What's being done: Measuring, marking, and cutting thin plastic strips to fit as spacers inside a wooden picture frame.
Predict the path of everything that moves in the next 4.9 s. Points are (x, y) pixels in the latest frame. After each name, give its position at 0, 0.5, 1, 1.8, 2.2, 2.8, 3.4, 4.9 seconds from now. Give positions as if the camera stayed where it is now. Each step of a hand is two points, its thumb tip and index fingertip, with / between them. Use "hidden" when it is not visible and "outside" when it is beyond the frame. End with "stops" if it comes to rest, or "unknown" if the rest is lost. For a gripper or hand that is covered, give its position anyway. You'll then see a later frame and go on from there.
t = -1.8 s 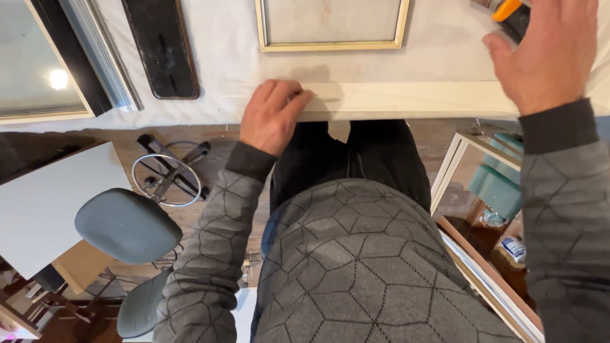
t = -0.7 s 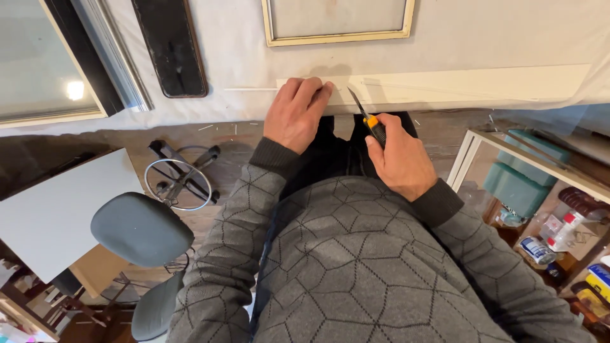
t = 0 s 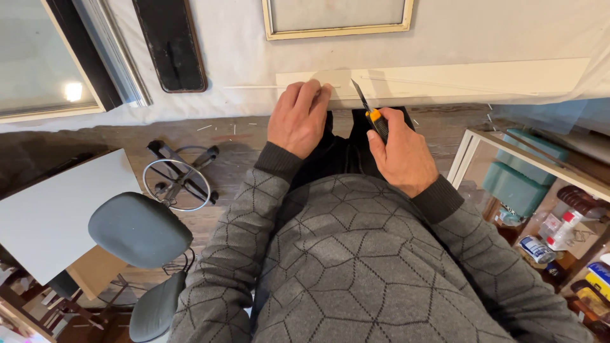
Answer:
yellow and black utility knife: (378, 122) (368, 122) (369, 121) (369, 121) (436, 96) outside stops
thin white plastic strip: (276, 87) (279, 87) (280, 87) (279, 86) (279, 84) (277, 84) (315, 50) (348, 21)
left hand: (322, 107)/(328, 86) (326, 107)/(336, 83) (326, 108)/(336, 84) (322, 108)/(333, 84) (322, 110)/(333, 84) (321, 106)/(327, 84) (261, 80)/(255, 66) (342, 50)/(349, 27)
right hand: (372, 134)/(384, 112) (365, 136)/(376, 112) (365, 136)/(375, 115) (366, 136)/(382, 124) (427, 112)/(442, 92) (337, 88)/(344, 82) (396, 47)/(394, 42) (419, 25)/(413, 11)

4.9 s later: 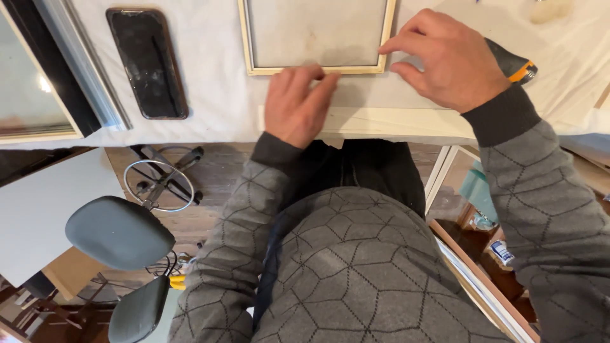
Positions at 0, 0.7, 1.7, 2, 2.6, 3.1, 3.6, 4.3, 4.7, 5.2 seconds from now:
yellow and black utility knife: (508, 63) (508, 63) (508, 54) (573, 43) outside outside outside (363, 60) outside (505, 25)
thin white plastic strip: (329, 67) (303, 62) (322, 58) (322, 58) (322, 58) (322, 58) (322, 58) hidden hidden hidden
left hand: (324, 86)/(331, 68) (356, 76)/(369, 62) (361, 82)/(362, 69) (354, 90)/(354, 76) (364, 82)/(368, 67) (352, 83)/(355, 70) (233, 47)/(223, 35) (258, 41)/(244, 20) (253, 40)/(239, 18) (293, 74)/(294, 58)
right hand: (397, 68)/(391, 55) (386, 65)/(391, 56) (506, 77)/(517, 52) (562, 75)/(606, 42) (460, 10)/(467, 4) outside outside (347, 75)/(350, 42) (330, 12)/outside (492, 27)/outside

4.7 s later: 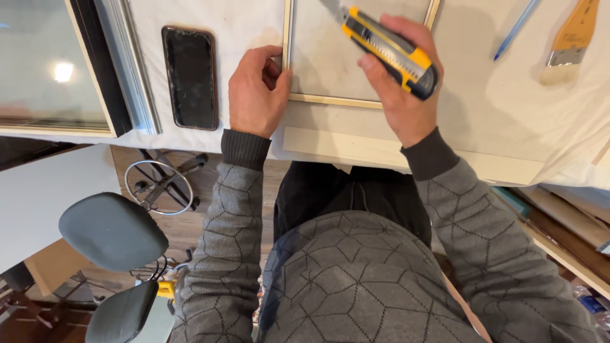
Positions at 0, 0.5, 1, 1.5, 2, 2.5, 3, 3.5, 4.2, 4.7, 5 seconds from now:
yellow and black utility knife: (386, 50) (512, 90) (525, 133) (490, 127) (486, 127) (495, 125) (504, 123) (492, 124) (503, 119) (509, 80) (483, 74)
left hand: (287, 72)/(278, 52) (320, 106)/(323, 93) (379, 121)/(397, 100) (380, 115)/(392, 98) (380, 115)/(392, 98) (379, 114)/(390, 99) (380, 114)/(390, 101) (379, 115)/(389, 100) (374, 114)/(384, 100) stops
right hand: (363, 62)/(384, 26) (501, 93)/(519, 59) (477, 110)/(494, 95) (441, 119)/(452, 100) (439, 119)/(448, 99) (446, 116)/(458, 97) (453, 113)/(461, 97) (441, 116)/(451, 97) (452, 113)/(457, 101) (482, 100)/(500, 105) (461, 93)/(487, 90)

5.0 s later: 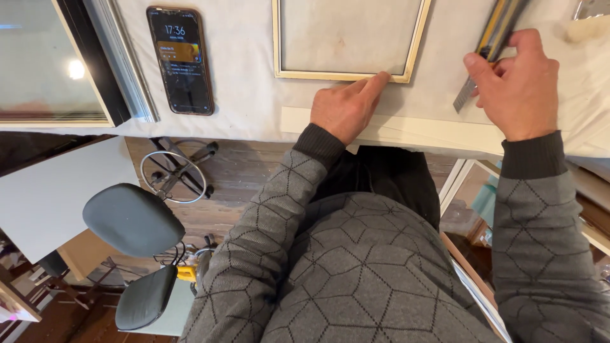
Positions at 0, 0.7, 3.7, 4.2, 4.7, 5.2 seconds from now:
yellow and black utility knife: (496, 34) (491, 24) (526, 10) stops
thin white plastic strip: (440, 138) hidden hidden (400, 124) (377, 121) (423, 63)
left hand: (375, 93)/(384, 76) (362, 97)/(366, 83) (304, 74)/(318, 66) (288, 76)/(294, 72) (337, 120)/(336, 114) (275, 67)/(271, 54)
right hand: (471, 58)/(501, 53) (466, 62)/(492, 64) outside (416, 132)/(423, 129) (400, 135)/(405, 132) (458, 76)/(455, 71)

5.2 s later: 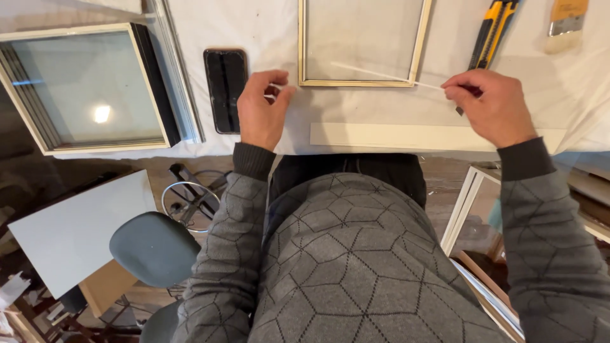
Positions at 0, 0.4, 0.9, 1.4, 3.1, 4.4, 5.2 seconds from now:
thin white plastic strip: (419, 83) (400, 83) (393, 83) (398, 81) (410, 84) (396, 82) (411, 82)
blue pen with red end: outside outside outside outside outside (475, 80) (476, 123)
left hand: (295, 92)/(291, 82) (302, 92)/(292, 67) (303, 92)/(303, 71) (307, 89)/(311, 82) (395, 108)/(403, 101) (360, 121)/(364, 116) (409, 97)/(412, 84)
right hand: (448, 92)/(446, 88) (433, 80)/(436, 78) (422, 85)/(426, 77) (435, 81)/(441, 75) (556, 18)/(557, 25) (478, 81)/(476, 74) (456, 100)/(457, 99)

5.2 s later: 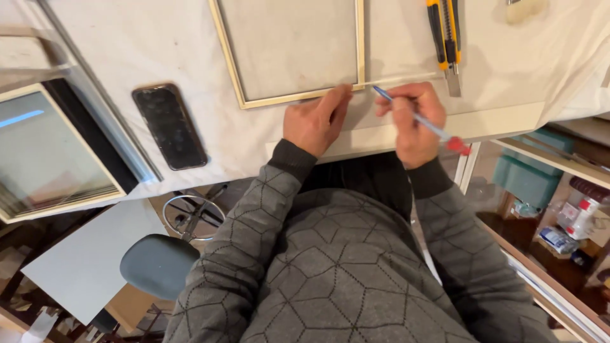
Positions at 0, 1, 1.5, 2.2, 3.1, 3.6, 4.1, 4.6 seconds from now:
blue pen with red end: (419, 119) (407, 119) (404, 118) (404, 118) (406, 118) (453, 67) (412, 39) (408, 41)
left hand: (349, 102)/(348, 89) (354, 91)/(359, 75) (356, 91)/(358, 78) (356, 91)/(357, 77) (357, 90)/(358, 76) (354, 91)/(358, 76) stops
right hand: (398, 96)/(399, 95) (373, 92)/(386, 89) (371, 90)/(384, 87) (371, 89)/(384, 87) (371, 89)/(385, 86) (405, 59)/(407, 55) (382, 68)/(381, 61) (379, 69)/(378, 61)

